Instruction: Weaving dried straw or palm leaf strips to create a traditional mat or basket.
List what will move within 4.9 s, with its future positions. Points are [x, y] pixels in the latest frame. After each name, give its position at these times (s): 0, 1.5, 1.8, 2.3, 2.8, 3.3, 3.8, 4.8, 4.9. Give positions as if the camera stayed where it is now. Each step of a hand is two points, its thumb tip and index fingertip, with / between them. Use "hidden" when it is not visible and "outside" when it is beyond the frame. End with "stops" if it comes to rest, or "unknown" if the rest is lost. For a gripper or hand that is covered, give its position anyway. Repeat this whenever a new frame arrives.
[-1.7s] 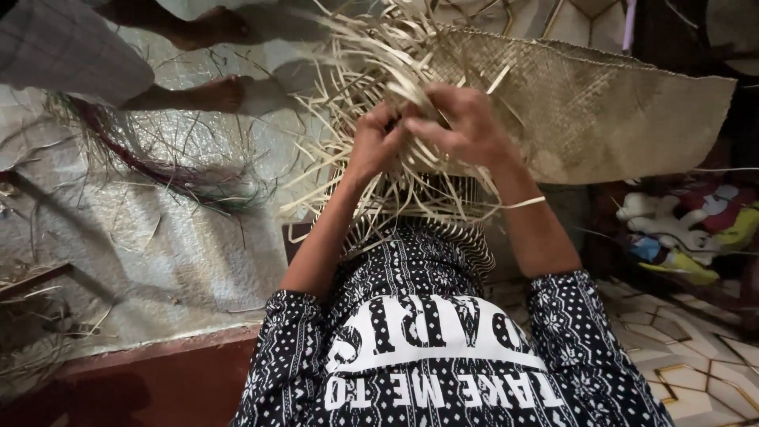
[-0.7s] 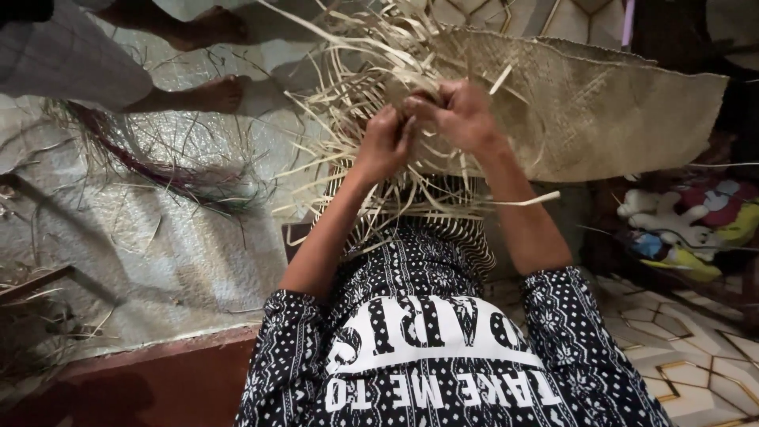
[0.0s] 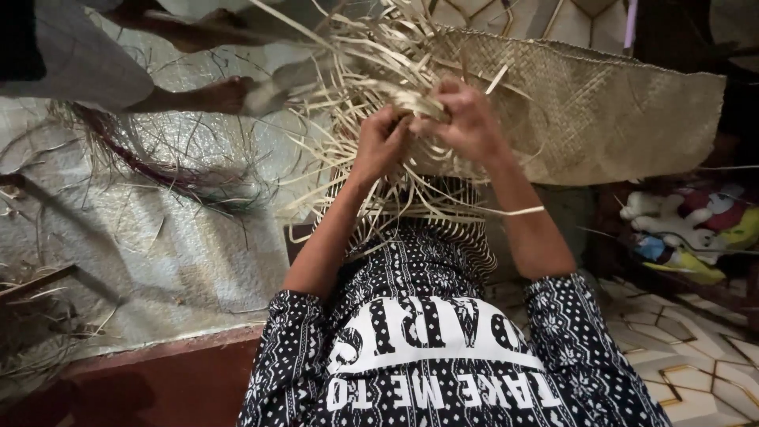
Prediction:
left hand: [409, 120]/[416, 122] [425, 124]/[420, 129] [431, 121]/[416, 142] [433, 121]/[429, 123] [430, 115]/[431, 121] [430, 129]/[428, 121] [436, 116]/[436, 120] stops
right hand: [410, 124]/[421, 118] [433, 104]/[445, 104] [427, 110]/[435, 105] [437, 122]/[461, 113] [457, 116]/[462, 117] [439, 116]/[441, 110] [448, 108]/[451, 100] [438, 144]/[450, 123] [454, 122]/[458, 102]

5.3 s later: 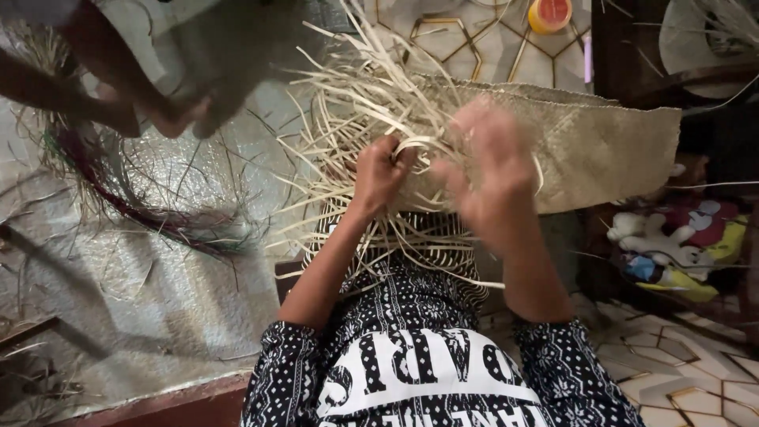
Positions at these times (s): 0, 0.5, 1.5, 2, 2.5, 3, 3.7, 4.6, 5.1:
left hand: [417, 153]/[405, 156] [398, 144]/[400, 133] [430, 187]/[422, 159] [413, 154]/[410, 146] [264, 46]/[274, 47] [280, 76]/[288, 102] [450, 208]/[446, 172] [434, 184]/[435, 174] [404, 146]/[411, 144]
right hand: [427, 156]/[453, 123] [422, 179]/[426, 152] [438, 194]/[451, 161] [426, 199]/[452, 166] [463, 216]/[487, 195] [512, 210]/[538, 190] [533, 170]/[537, 155] [404, 144]/[411, 138] [396, 144]/[406, 140]

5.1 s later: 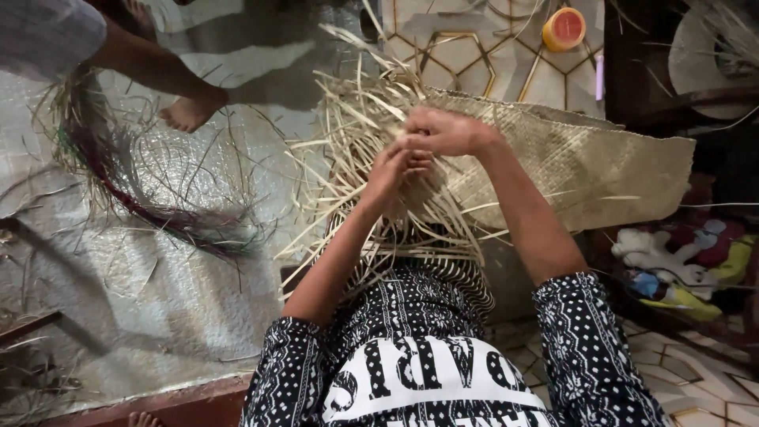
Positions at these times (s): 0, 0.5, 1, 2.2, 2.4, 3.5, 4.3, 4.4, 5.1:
left hand: [412, 149]/[419, 147] [407, 150]/[408, 159] [376, 175]/[375, 182] [387, 179]/[389, 181] [394, 178]/[393, 175] [393, 178]/[394, 175] [396, 176]/[394, 175] [403, 187]/[401, 184] [400, 173]/[400, 177]
right hand: [405, 147]/[415, 143] [414, 139]/[411, 131] [405, 142]/[405, 134] [399, 193]/[400, 186] [395, 179]/[398, 176] [391, 171]/[391, 162] [398, 169]/[407, 176] [386, 170]/[407, 178] [400, 184]/[405, 176]

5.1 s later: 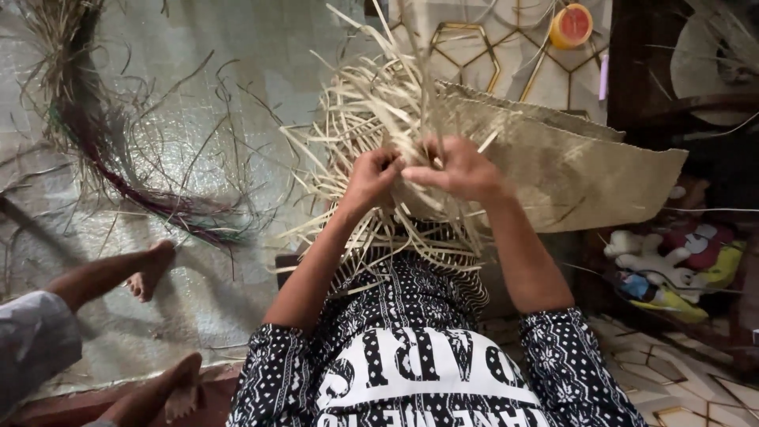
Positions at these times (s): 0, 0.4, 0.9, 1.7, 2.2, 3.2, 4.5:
left hand: [407, 167]/[406, 171] [412, 166]/[403, 173] [413, 170]/[406, 177] [407, 159]/[413, 163] [422, 167]/[417, 179] [422, 153]/[417, 172] [424, 157]/[424, 161]
right hand: [407, 178]/[412, 170] [410, 162]/[437, 170] [399, 166]/[413, 155] [422, 169]/[445, 170] [409, 162]/[417, 163] [421, 166]/[435, 159] [428, 150]/[441, 145]

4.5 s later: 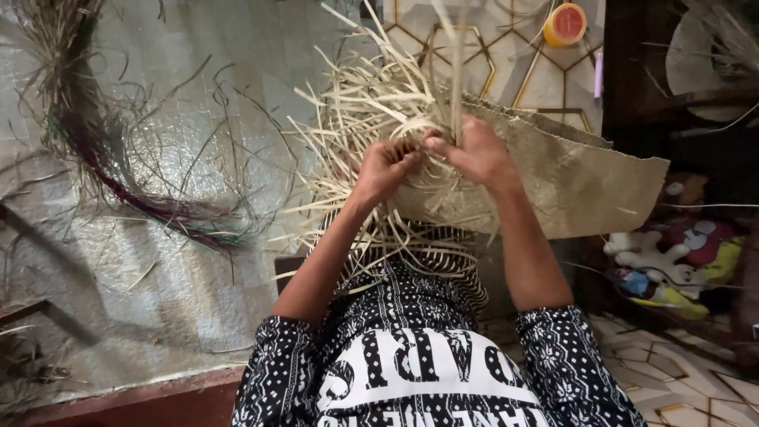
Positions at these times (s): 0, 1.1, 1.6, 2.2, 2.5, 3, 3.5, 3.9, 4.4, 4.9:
left hand: [422, 156]/[422, 160] [416, 143]/[413, 142] [414, 152]/[412, 139] [302, 18]/[308, 29] [281, 79]/[295, 91] [404, 138]/[395, 154] [408, 144]/[395, 163] [426, 147]/[411, 170] [418, 158]/[412, 156] [417, 171]/[407, 177]
right hand: [426, 148]/[438, 143] [455, 143]/[476, 123] [422, 185]/[423, 155] [435, 179]/[439, 153] [437, 176]/[438, 147] [535, 203]/[534, 190] [518, 167]/[513, 146] [423, 202]/[418, 200] [445, 135]/[437, 129] [442, 158]/[444, 158]

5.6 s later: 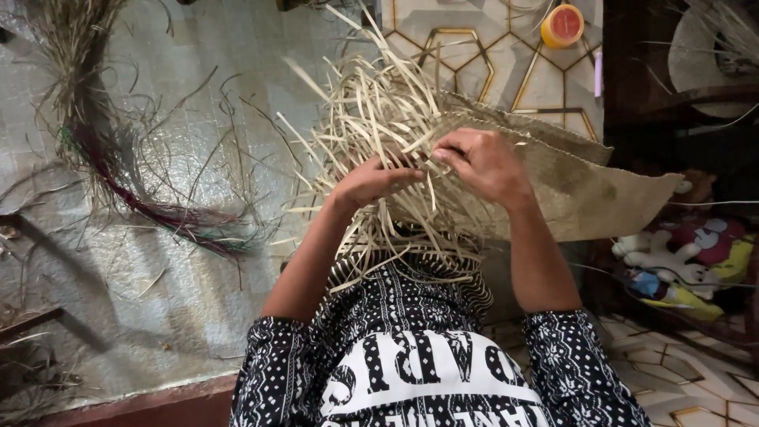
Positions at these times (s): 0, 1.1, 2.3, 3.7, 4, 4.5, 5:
partly woven straw mat with loose strips: [491, 168] [485, 169] [489, 171] [487, 171] [488, 172] [478, 175] [478, 176]
left hand: [424, 177]/[422, 175] [420, 162]/[412, 159] [420, 152]/[412, 162] [393, 139]/[380, 171] [405, 166]/[391, 176] [374, 186]/[378, 186] [377, 183]/[384, 181]
right hand: [438, 154]/[436, 154] [432, 156]/[424, 148] [422, 138]/[454, 133] [421, 141]/[414, 140] [417, 144]/[410, 141] [387, 153]/[383, 149] [383, 179]/[382, 173]

